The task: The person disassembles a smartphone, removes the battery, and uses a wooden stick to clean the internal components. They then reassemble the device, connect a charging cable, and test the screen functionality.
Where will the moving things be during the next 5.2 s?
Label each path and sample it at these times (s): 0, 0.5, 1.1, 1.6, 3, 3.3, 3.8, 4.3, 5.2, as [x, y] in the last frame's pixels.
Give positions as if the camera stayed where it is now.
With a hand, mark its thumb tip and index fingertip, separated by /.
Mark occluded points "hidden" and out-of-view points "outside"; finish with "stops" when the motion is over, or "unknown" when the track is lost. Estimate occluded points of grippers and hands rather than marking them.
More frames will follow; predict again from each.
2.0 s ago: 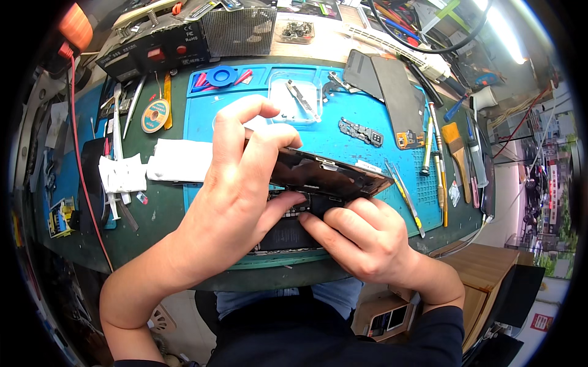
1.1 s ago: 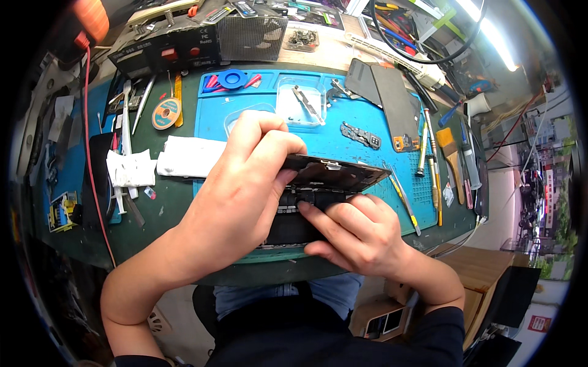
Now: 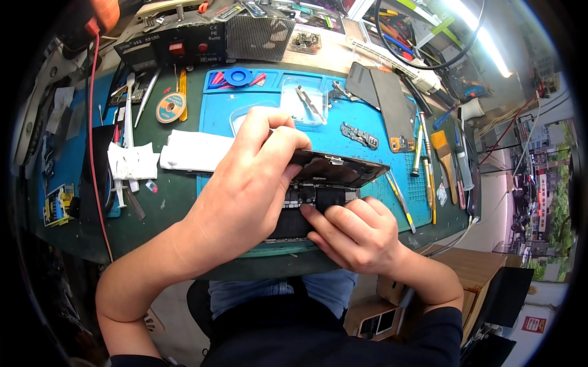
black smartphone: [311, 195] [311, 194] [311, 195] [314, 206] [307, 205] stops
right hand: [315, 233]/[309, 209] [318, 230]/[308, 209] [320, 230]/[310, 205] [354, 219]/[359, 192] [354, 241]/[377, 194] [382, 226]/[422, 191] [391, 219]/[427, 192] [405, 220]/[429, 202] [399, 214]/[415, 199]

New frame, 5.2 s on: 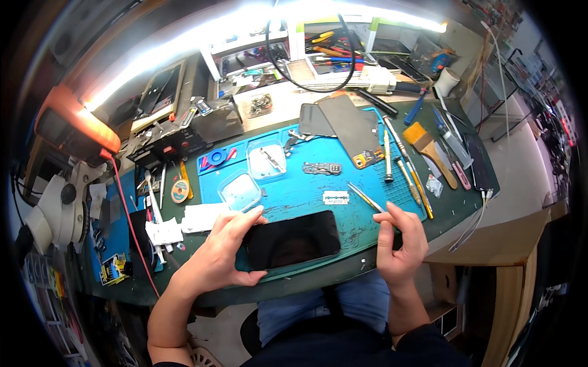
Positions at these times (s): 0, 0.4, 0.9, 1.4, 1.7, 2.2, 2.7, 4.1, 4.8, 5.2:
black smartphone: [293, 240] [294, 240] [288, 239] [279, 227] [269, 212] [265, 206] [280, 225] [298, 228] [298, 239] [300, 240]
left hand: [261, 273]/[265, 208] [258, 273]/[263, 208] [253, 270]/[254, 204] [246, 253]/[224, 178] [232, 236]/[220, 167] [221, 226]/[223, 165] [248, 252]/[227, 179] [263, 254]/[256, 185] [270, 268]/[261, 197] [269, 280]/[255, 219]
right hand: [385, 222]/[390, 205] [378, 214]/[380, 197] [383, 242]/[386, 229] [385, 266]/[389, 255] [387, 255]/[388, 244] [382, 234]/[384, 227] [365, 257]/[364, 251] [372, 198]/[374, 172] [378, 208]/[379, 189] [391, 235]/[396, 221]

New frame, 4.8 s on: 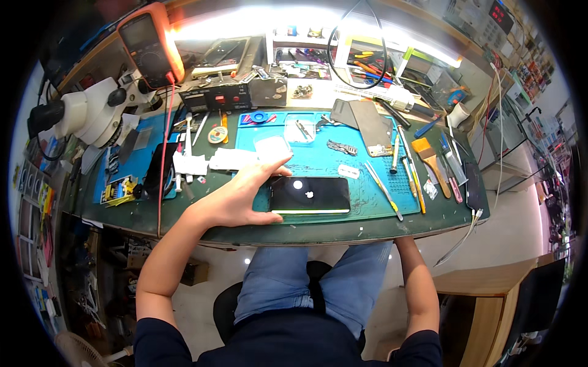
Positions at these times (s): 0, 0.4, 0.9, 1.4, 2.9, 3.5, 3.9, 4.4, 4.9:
left hand: [275, 221]/[290, 152] [273, 229]/[280, 167] [217, 188]/[225, 182] [186, 187]/[190, 191] [293, 298]/[293, 275] [276, 290]/[265, 267] [275, 288]/[265, 267] [314, 254]/[324, 236] [329, 227]/[332, 200]
right hand: [375, 214]/[380, 197] [382, 242]/[390, 229] [357, 271]/[359, 262] [351, 273]/[354, 266] [356, 258]/[358, 247] [346, 257]/[356, 241] [346, 258]/[356, 243] [347, 225]/[348, 203] [334, 224]/[337, 212]

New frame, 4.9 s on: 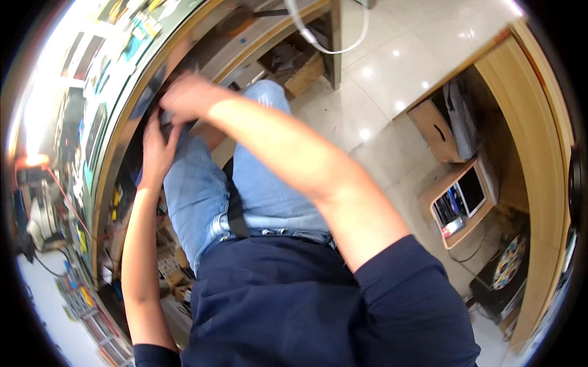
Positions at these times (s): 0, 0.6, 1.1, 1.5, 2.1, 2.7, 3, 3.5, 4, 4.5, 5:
left hand: [177, 125]/[157, 105] [180, 118]/[166, 103] [202, 117]/[195, 109] [212, 107]/[209, 95] [215, 84]/[210, 76] [188, 79]/[184, 74] [180, 90]/[175, 85] [182, 94]/[180, 88] [214, 194]/[204, 168] [208, 201]/[202, 185] [95, 212]/[77, 207]
right hand: [180, 117]/[178, 107] [185, 91]/[189, 86] [228, 72]/[223, 64] [246, 78]/[243, 73] [249, 92]/[248, 91] [223, 92]/[223, 88] [220, 90]/[217, 78] [222, 114]/[210, 101] [136, 40]/[132, 15] [163, 18]/[152, 4] [94, 76]/[81, 73]

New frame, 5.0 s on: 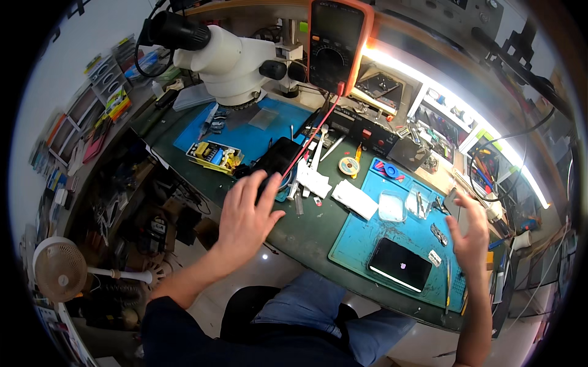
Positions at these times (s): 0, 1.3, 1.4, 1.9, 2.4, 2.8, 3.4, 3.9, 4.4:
roll of amber tape: hidden [330, 231] [332, 240] [401, 311] [437, 305] [441, 302] [439, 297] [448, 286] [449, 279]
left hand: [277, 215]/[279, 185] [306, 252]/[304, 223] [317, 264]/[316, 239] [382, 299]/[401, 293] [424, 305]/[451, 285] [424, 295]/[450, 270] [423, 290]/[450, 283] [435, 287]/[466, 283] [456, 263]/[481, 260]
right hand: [449, 220]/[457, 194] [352, 231]/[336, 227] [356, 248]/[340, 243] [393, 330]/[399, 323] [415, 317]/[425, 312] [413, 311]/[427, 306] [414, 304]/[423, 304] [428, 286]/[429, 295] [427, 285]/[431, 286]

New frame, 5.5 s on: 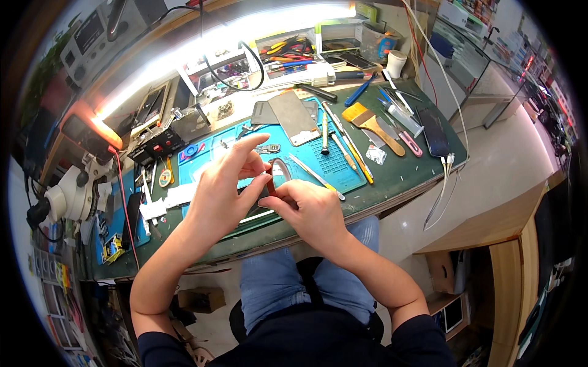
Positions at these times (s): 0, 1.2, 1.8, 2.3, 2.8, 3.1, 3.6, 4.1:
roll of amber tape: [278, 181] [279, 180] [288, 169] [295, 177] [290, 182] [294, 181] [294, 184] [350, 141]
pink-handled thread snips: [408, 140] [408, 140] [408, 140] [404, 135] [371, 159] [330, 172] [317, 173] [351, 135]
left hand: [264, 180]/[268, 137] [262, 177]/[261, 133] [262, 165]/[276, 137] [275, 166]/[293, 135] [281, 154]/[301, 128] [284, 155]/[301, 130] [291, 153]/[301, 124] [197, 181]/[185, 150]
right hand: [262, 204]/[281, 198] [263, 205]/[280, 200] [277, 189]/[283, 181] [401, 137]/[402, 129] [371, 161]/[373, 147] [323, 182]/[326, 161] [305, 189]/[312, 170] [343, 152]/[343, 124]

